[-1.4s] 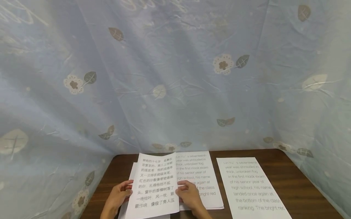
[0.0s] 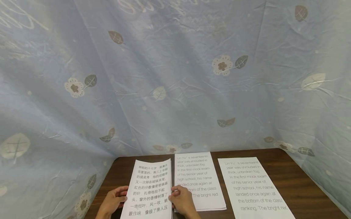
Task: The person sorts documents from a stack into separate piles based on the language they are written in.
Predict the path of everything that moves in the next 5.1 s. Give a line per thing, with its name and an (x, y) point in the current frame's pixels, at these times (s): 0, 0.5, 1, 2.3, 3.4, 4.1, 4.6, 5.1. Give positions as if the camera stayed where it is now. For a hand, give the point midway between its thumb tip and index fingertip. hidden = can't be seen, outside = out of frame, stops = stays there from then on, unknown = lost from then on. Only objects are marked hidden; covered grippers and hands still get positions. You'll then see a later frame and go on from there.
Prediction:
left hand: (128, 192) (128, 191) (126, 189) (155, 181) (175, 178) stops
right hand: (169, 193) (169, 194) (169, 194) (196, 184) (217, 181) stops

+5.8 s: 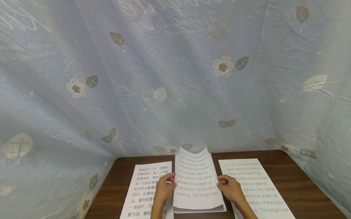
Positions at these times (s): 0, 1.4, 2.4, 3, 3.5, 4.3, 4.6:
white sheet with English text: (197, 179) (205, 179) (219, 181) (228, 183) (237, 184) (249, 185) (252, 185)
left hand: (175, 178) (183, 180) (195, 183) (204, 184) (214, 185) (227, 189) (231, 190)
right hand: (216, 181) (226, 181) (239, 183) (248, 186) (259, 188) (274, 192) (276, 191)

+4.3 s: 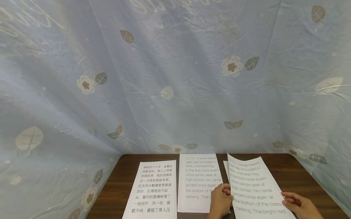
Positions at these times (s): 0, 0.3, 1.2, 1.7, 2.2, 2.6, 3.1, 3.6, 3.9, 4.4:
left hand: (232, 191) (235, 192) (236, 191) (230, 190) (221, 187) (213, 185) (202, 183) (192, 180) (187, 180) (179, 179)

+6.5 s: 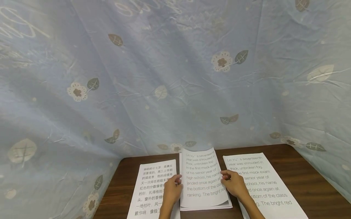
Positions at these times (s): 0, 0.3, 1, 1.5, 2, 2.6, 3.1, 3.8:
white sheet with English text: (202, 178) (203, 178) (206, 177) (212, 177) (220, 177) (228, 177) (235, 178) (246, 179)
left hand: (181, 179) (181, 179) (184, 179) (190, 180) (197, 180) (204, 182) (211, 183) (222, 184)
right hand: (220, 176) (220, 176) (224, 176) (230, 176) (239, 177) (248, 178) (256, 179) (268, 182)

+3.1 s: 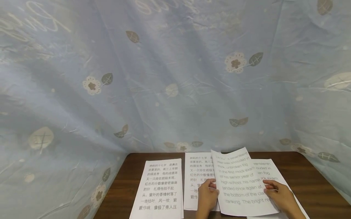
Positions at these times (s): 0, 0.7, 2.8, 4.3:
white sheet with English text: (241, 182) (252, 184) (264, 186) (264, 186)
left hand: (216, 185) (227, 187) (241, 192) (196, 179)
right hand: (263, 184) (275, 188) (293, 194) (239, 180)

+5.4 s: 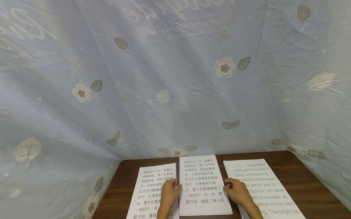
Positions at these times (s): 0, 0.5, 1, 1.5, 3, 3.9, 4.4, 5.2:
white sheet with Chinese text: (202, 182) (202, 182) (203, 183) (202, 182) (196, 183) (179, 185) (172, 186) (160, 189)
left hand: (179, 182) (181, 184) (181, 182) (180, 182) (173, 182) (158, 185) (150, 187) (138, 191)
right hand: (223, 184) (222, 185) (221, 185) (221, 183) (215, 183) (201, 186) (193, 187) (181, 191)

